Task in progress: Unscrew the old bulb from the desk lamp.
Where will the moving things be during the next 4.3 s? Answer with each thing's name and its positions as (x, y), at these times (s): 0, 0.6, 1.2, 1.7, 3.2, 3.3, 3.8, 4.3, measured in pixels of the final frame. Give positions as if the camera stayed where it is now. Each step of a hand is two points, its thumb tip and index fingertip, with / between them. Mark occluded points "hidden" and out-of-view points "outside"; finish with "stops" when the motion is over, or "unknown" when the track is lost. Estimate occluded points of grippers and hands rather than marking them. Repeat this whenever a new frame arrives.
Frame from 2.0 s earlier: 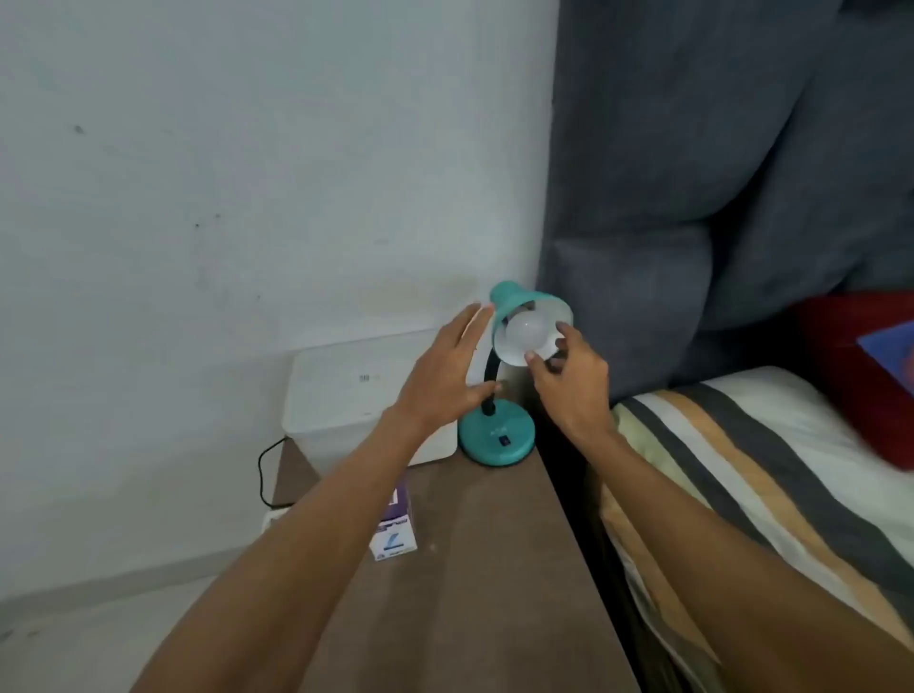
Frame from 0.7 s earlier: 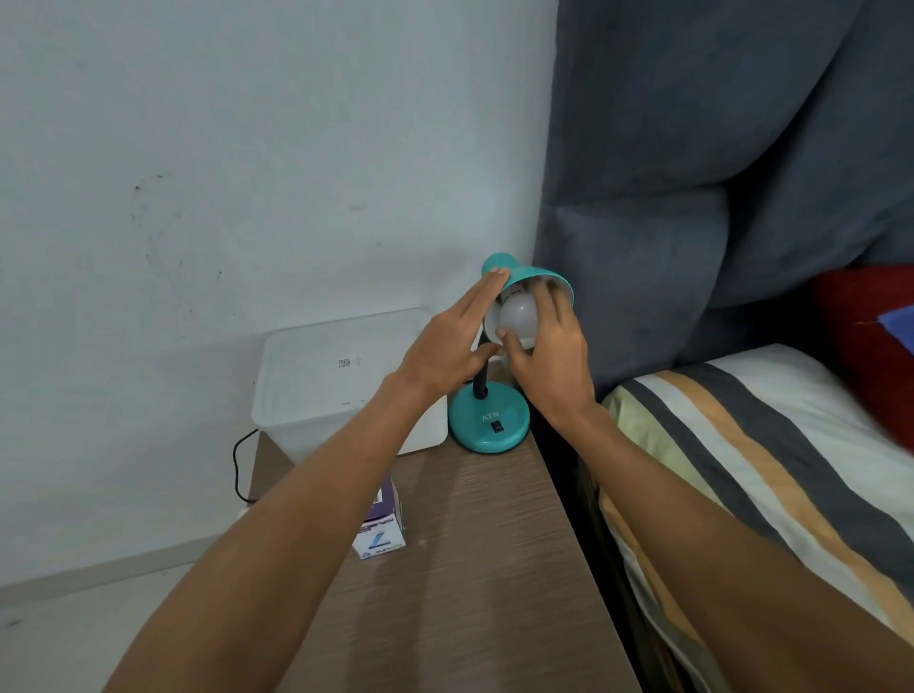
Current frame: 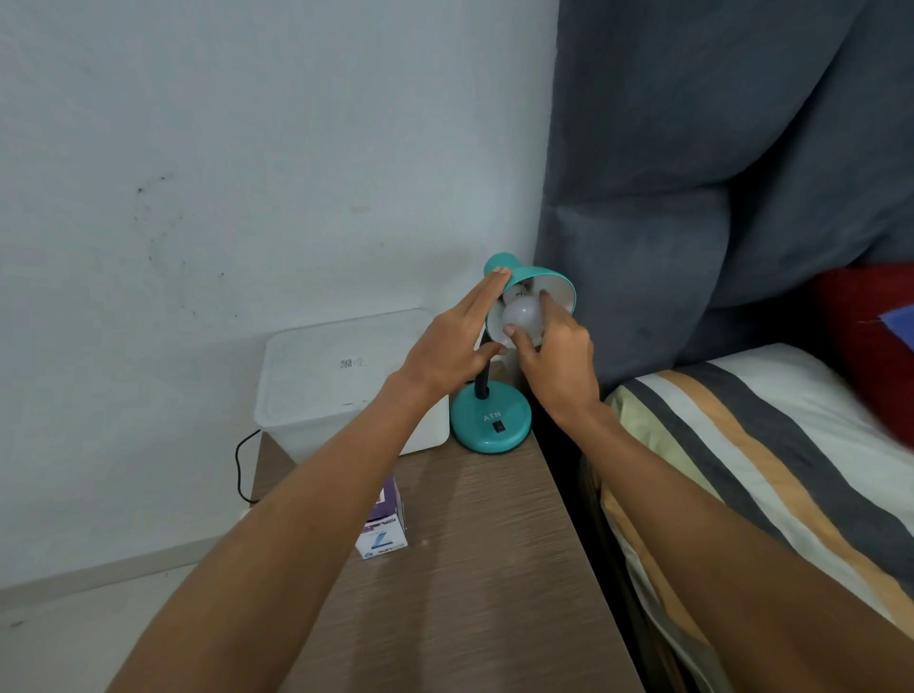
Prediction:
right hand: (515, 328)/(545, 288) (512, 330)/(541, 283) (518, 340)/(532, 280) (516, 334)/(537, 286) (519, 337)/(539, 284) (524, 336)/(534, 282) (510, 317)/(540, 280) (531, 346)/(542, 306)

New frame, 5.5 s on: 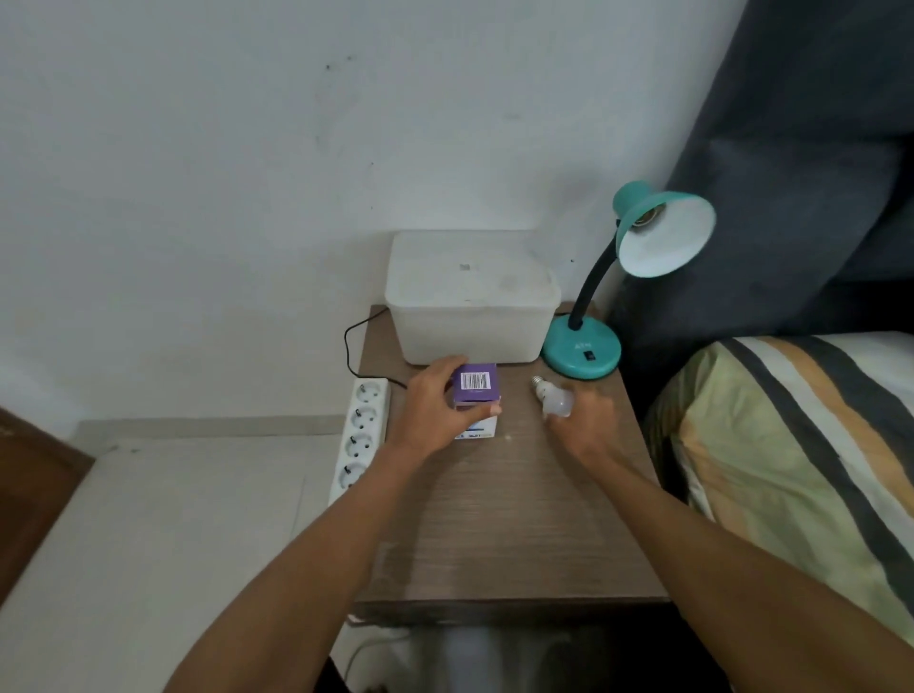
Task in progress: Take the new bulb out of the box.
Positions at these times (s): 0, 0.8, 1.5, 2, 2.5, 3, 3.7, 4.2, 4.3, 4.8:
white light bulb: hidden hidden (480, 390) (480, 389) (477, 384) (500, 326) (519, 384) (528, 411) (526, 414) (518, 408)
left hand: (502, 410)/(465, 360) (491, 419)/(460, 360) (489, 420)/(449, 346) (489, 418)/(453, 345) (488, 421)/(446, 346) (490, 422)/(450, 345) (488, 420)/(449, 345) (488, 416)/(455, 347) (488, 415)/(457, 349) (489, 418)/(463, 355)
right hand: (546, 391)/(556, 400) (485, 394)/(468, 379) (478, 348)/(477, 350) (483, 387)/(477, 370) (471, 386)/(461, 369) (490, 312)/(488, 294) (498, 341)/(491, 341) (491, 377)/(489, 369) (488, 384)/(488, 374) (483, 393)/(486, 382)

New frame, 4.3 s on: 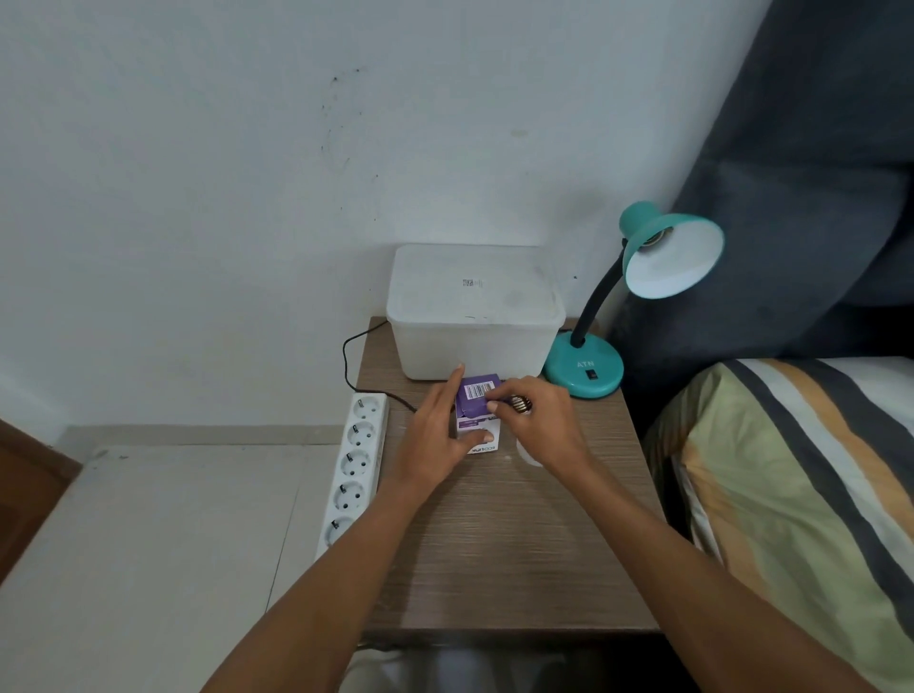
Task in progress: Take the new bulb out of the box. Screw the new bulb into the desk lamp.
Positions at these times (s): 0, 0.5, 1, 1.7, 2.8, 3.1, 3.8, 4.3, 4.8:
white light bulb: (528, 436) (520, 429) (527, 445) (550, 416) (684, 265) (675, 258) (672, 258) (664, 264) (672, 259)
purple and white bulb box: (478, 412) (478, 415) (479, 413) (482, 387) (504, 397) stops
left hand: (489, 435)/(459, 367) (490, 438)/(465, 372) (480, 428)/(472, 384) (481, 405)/(475, 364) (637, 304)/(668, 210) (639, 294)/(671, 212) stops
right hand: (491, 404)/(491, 393) (485, 413)/(488, 401) (508, 416)/(515, 401) (554, 371)/(558, 362) (669, 285)/(698, 247) (667, 280)/(690, 236) (663, 267)/(697, 232) (652, 278)/(686, 244) (656, 273)/(697, 242)

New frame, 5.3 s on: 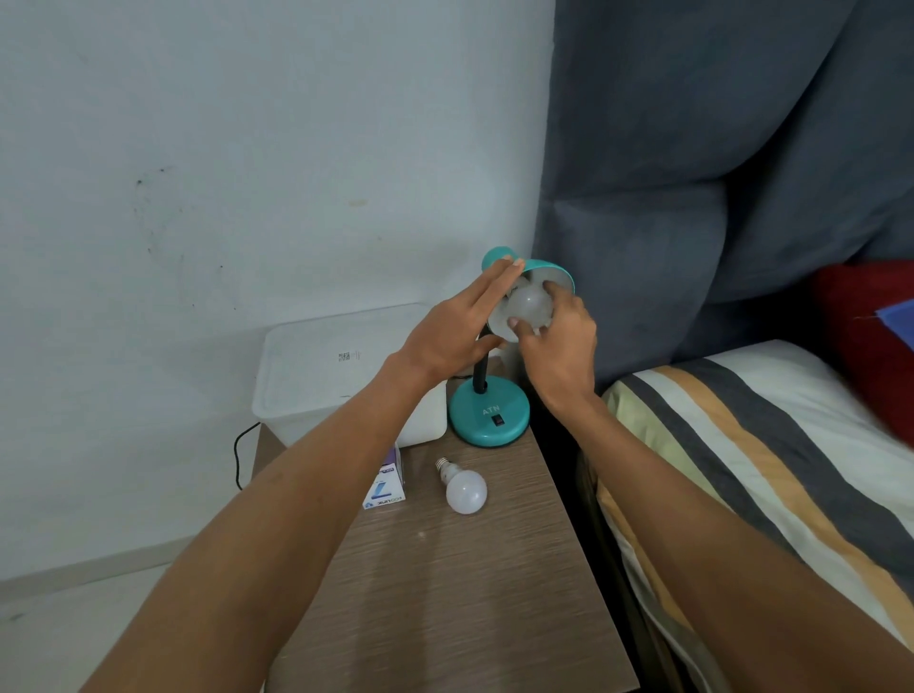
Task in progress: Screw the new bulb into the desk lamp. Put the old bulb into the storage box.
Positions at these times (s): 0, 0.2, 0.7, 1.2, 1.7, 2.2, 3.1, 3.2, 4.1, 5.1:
left hand: (508, 341)/(514, 266) (507, 341)/(512, 266) (505, 344)/(514, 266) (508, 340)/(512, 265) (507, 342)/(513, 266) (507, 342)/(512, 266) (506, 339)/(515, 260) (504, 343)/(504, 259) (311, 376)/(267, 347) (294, 396)/(240, 352)
right hand: (512, 315)/(544, 285) (531, 293)/(550, 292) (514, 309)/(539, 275) (517, 310)/(535, 276) (515, 314)/(530, 276) (508, 319)/(537, 281) (525, 298)/(552, 277) (533, 295)/(553, 274) (393, 358)/(418, 326) (384, 371)/(418, 326)

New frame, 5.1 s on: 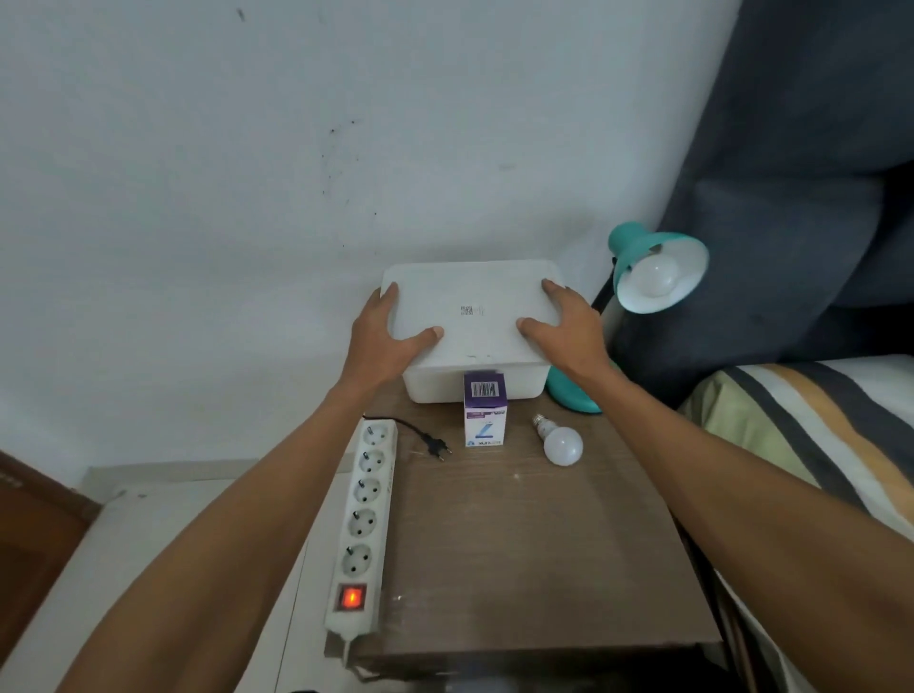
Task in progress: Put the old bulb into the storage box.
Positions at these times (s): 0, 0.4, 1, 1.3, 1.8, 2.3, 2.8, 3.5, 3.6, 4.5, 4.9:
white light bulb: (560, 443) (560, 443) (560, 443) (560, 443) (560, 443) (549, 429) (528, 357) (481, 316) (481, 319) (484, 333) (484, 333)
white storage box lid: (473, 313) (501, 460) (505, 560) stops
left hand: (440, 329)/(393, 287) (471, 485)/(408, 426) (473, 578)/(416, 518) (473, 578)/(418, 523) (447, 433)/(411, 393) (456, 341)/(386, 293) (459, 343)/(414, 301) (460, 341)/(413, 297) (460, 341)/(413, 296) (461, 499)/(395, 443) (481, 575)/(414, 509)
right hand: (520, 319)/(547, 286) (561, 473)/(589, 422) (554, 575)/(584, 521) (553, 576)/(582, 525) (571, 464)/(584, 435) (535, 429)/(541, 400) (512, 355)/(517, 331) (473, 318)/(475, 303) (474, 322)/(476, 306) (531, 456)/(551, 426) (537, 571)/(574, 518)

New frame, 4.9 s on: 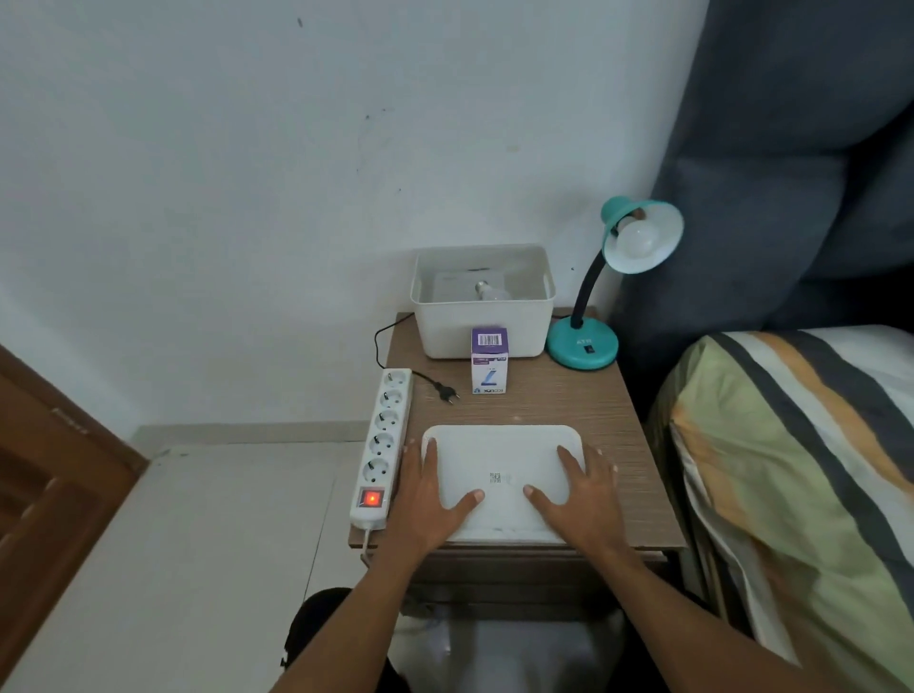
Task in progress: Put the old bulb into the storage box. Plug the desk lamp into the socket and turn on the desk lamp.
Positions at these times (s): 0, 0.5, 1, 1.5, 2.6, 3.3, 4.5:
white storage box lid: (501, 483) (503, 479) (488, 348) (478, 271) stops
black lamp plug with cord: (446, 393) (446, 393) (446, 393) (446, 393) (446, 393) hidden (389, 390)
left hand: (480, 485)/(426, 434) (483, 486)/(434, 444) (468, 357)/(419, 324) (462, 274)/(420, 253) (452, 275)/(417, 257) (404, 437)/(380, 395) (412, 467)/(378, 401)
right hand: (528, 483)/(563, 448) (530, 485)/(564, 451) (520, 350)/(555, 323) (505, 267)/(535, 249) (506, 263)/(528, 247) (424, 375)/(429, 376) (386, 388)/(384, 379)

